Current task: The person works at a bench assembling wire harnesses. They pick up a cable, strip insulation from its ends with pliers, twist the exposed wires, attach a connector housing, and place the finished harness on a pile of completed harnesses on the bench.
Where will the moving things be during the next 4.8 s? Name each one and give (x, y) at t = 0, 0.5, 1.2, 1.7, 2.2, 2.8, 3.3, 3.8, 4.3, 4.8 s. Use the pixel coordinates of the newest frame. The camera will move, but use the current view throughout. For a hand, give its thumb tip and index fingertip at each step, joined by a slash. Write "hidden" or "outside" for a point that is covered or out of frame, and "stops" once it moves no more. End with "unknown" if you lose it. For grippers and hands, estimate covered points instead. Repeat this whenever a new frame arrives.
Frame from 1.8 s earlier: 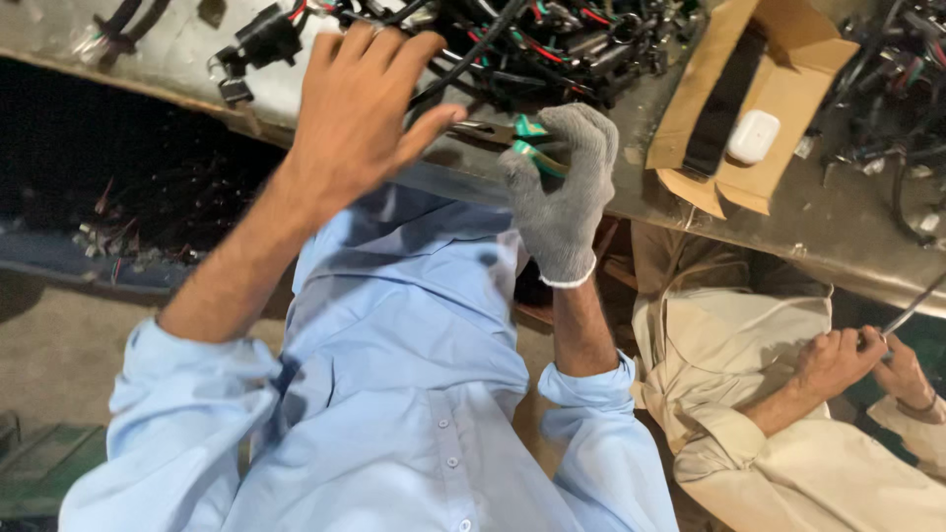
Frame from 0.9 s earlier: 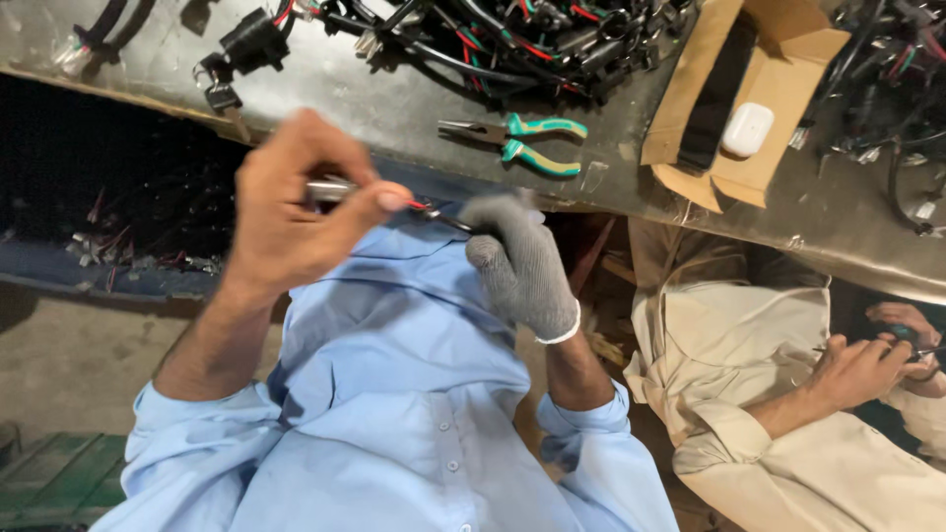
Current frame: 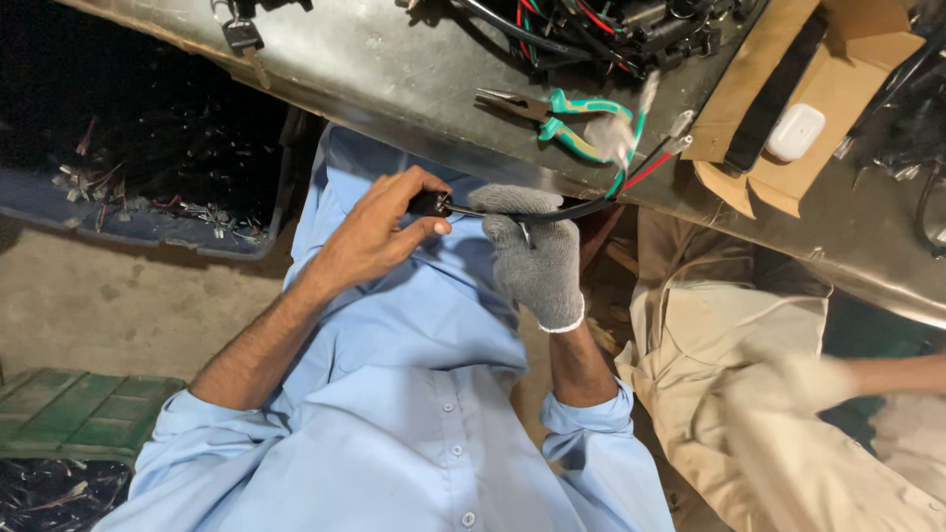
green-handled needle-nose pliers: (551, 115) (551, 115) (551, 115) (529, 225) (486, 225) (481, 227) (474, 228) (469, 213) (485, 227) (477, 220)
black wire harness with switch: (532, 216) (562, 227) (548, 188) (540, 167) (540, 200) (529, 160) (533, 161) (537, 157) (537, 191) (535, 173)
left hand: (449, 227)/(442, 197) (460, 235)/(471, 209) (474, 227)/(481, 201) (456, 229)/(445, 178) (452, 234)/(447, 204) (455, 216)/(435, 177) (457, 214)/(438, 172) (455, 199)/(447, 156) (465, 221)/(461, 195) (452, 217)/(433, 167)
right hand: (493, 218)/(485, 199) (471, 231)/(483, 214) (485, 214)/(489, 209) (509, 199)/(533, 197) (466, 214)/(471, 189) (459, 236)/(479, 221) (453, 238)/(470, 219) (441, 211)/(466, 206) (457, 218)/(466, 204) (451, 220)/(469, 196)

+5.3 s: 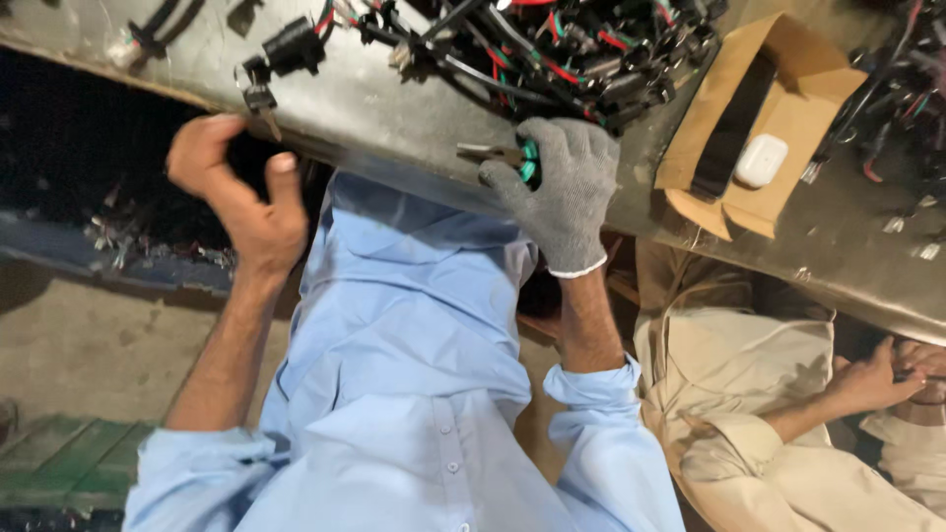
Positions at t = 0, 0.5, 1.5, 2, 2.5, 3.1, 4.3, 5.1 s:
green-handled needle-nose pliers: (523, 160) (528, 161) (528, 161) (528, 161) (528, 161) (528, 161) (524, 235) (575, 147)
black wire harness with switch: hidden hidden (462, 223) (542, 219) (570, 240) (534, 237) (519, 244) (588, 241)
left hand: (294, 135)/(224, 91) (499, 6)/(487, 9) (408, 174)/(426, 165) (454, 253)/(465, 230) (455, 258)/(471, 239) (445, 250)/(455, 227) (443, 261)/(454, 231) (463, 250)/(467, 225)
right hand: (489, 168)/(526, 132) (583, 160)/(651, 130) (472, 241)/(474, 226) (486, 235)/(488, 225) (450, 271)/(466, 248) (490, 239)/(511, 207) (518, 246)/(509, 214) (463, 258)/(482, 235)

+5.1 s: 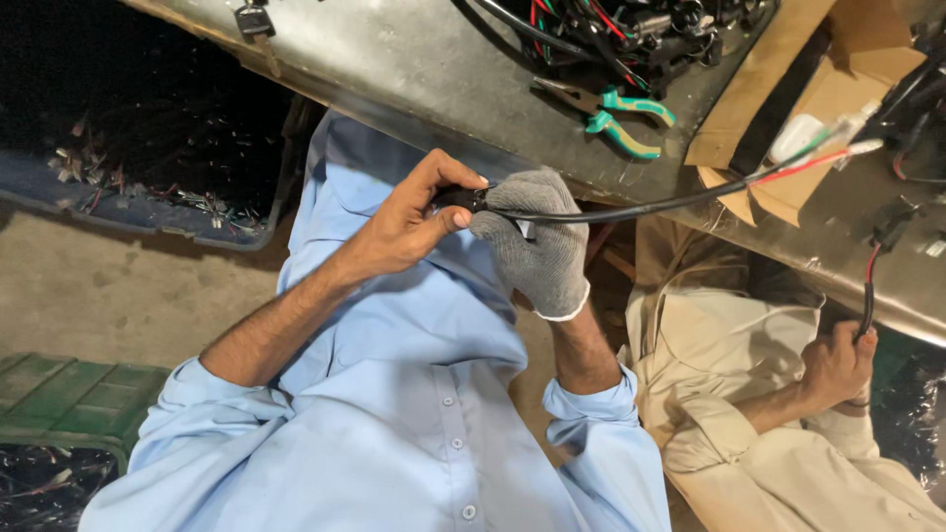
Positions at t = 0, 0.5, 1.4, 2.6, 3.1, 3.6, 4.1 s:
green-handled needle-nose pliers: (602, 111) (602, 111) (555, 225) (467, 203) (469, 221) stops
black wire harness with switch: (606, 216) (555, 172) (525, 152) (523, 163) (508, 148) (515, 129) (520, 145)
left hand: (471, 215)/(477, 189) (462, 224)/(465, 190) (458, 216)/(445, 157) (444, 215)/(435, 181) (447, 211)/(427, 174) (442, 200)/(422, 157) (441, 200)/(433, 161)
right hand: (471, 225)/(495, 201) (470, 212)/(484, 191) (517, 203)/(545, 189) (436, 200)/(439, 187) (444, 227)/(460, 205) stops

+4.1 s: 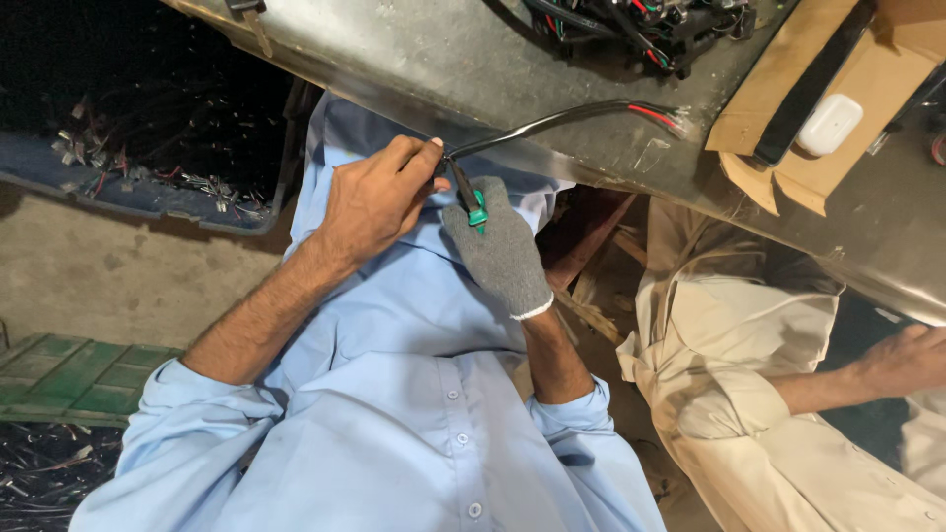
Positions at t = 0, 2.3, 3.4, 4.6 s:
green-handled needle-nose pliers: (473, 207) (558, 103) stops
black wire harness with switch: hidden (603, 66) (461, 187) (583, 216)
left hand: (446, 187)/(438, 146) outside (366, 107)/(316, 86) (462, 221)/(476, 194)
right hand: (448, 213)/(469, 189) (642, 184)/(687, 158) (477, 200)/(478, 180) (465, 227)/(485, 204)

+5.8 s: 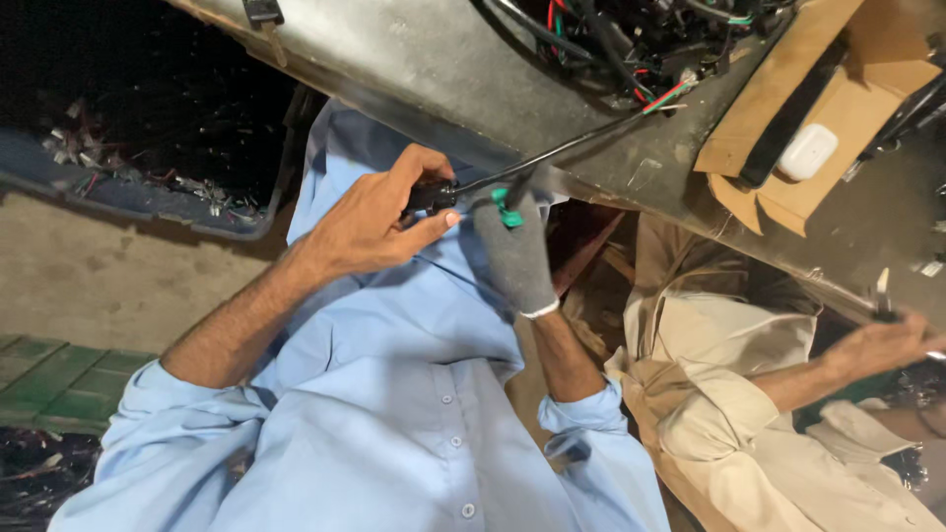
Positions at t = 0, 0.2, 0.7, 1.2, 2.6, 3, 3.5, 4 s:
green-handled needle-nose pliers: (506, 208) (469, 213) (477, 214) (475, 215) (477, 215) (469, 206) (536, 137) (551, 114)
black wire harness with switch: (540, 158) (540, 169) (526, 172) (524, 133) (541, 166) (530, 141) hidden hidden
left hand: (454, 221)/(440, 173) (450, 225)/(438, 187) (447, 213)/(440, 183) (446, 197)/(426, 154) (453, 202)/(449, 180) (467, 190)/(449, 144) (263, 117)/(147, 77) outside
right hand: (473, 206)/(482, 197) (436, 215)/(456, 177) (451, 216)/(465, 201) (451, 229)/(471, 205) (445, 206)/(459, 189) (443, 215)/(460, 202) (498, 147)/(533, 107) (542, 171)/(574, 154)

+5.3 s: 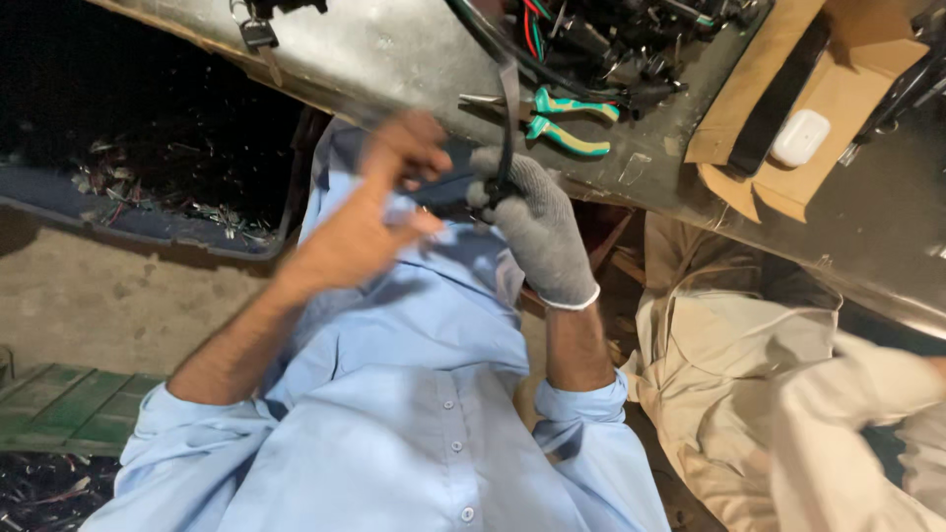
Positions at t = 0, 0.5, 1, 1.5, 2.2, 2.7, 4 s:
green-handled needle-nose pliers: (538, 114) (538, 114) (538, 114) (538, 114) (471, 228) (479, 222) (475, 222)
black wire harness with switch: (506, 155) (560, 166) (561, 198) (556, 176) (540, 174) (543, 172) (534, 163)
left hand: (440, 229)/(431, 152) (450, 229)/(447, 199) (461, 240)/(466, 212) (470, 228)/(474, 201) (452, 231)/(440, 195) (446, 222)/(444, 199) (453, 213)/(445, 187)
right hand: (497, 201)/(486, 179) (456, 228)/(473, 206) (471, 229)/(479, 213) (485, 211)/(489, 194) (433, 227)/(455, 194) (455, 213)/(467, 198) (442, 218)/(461, 201)

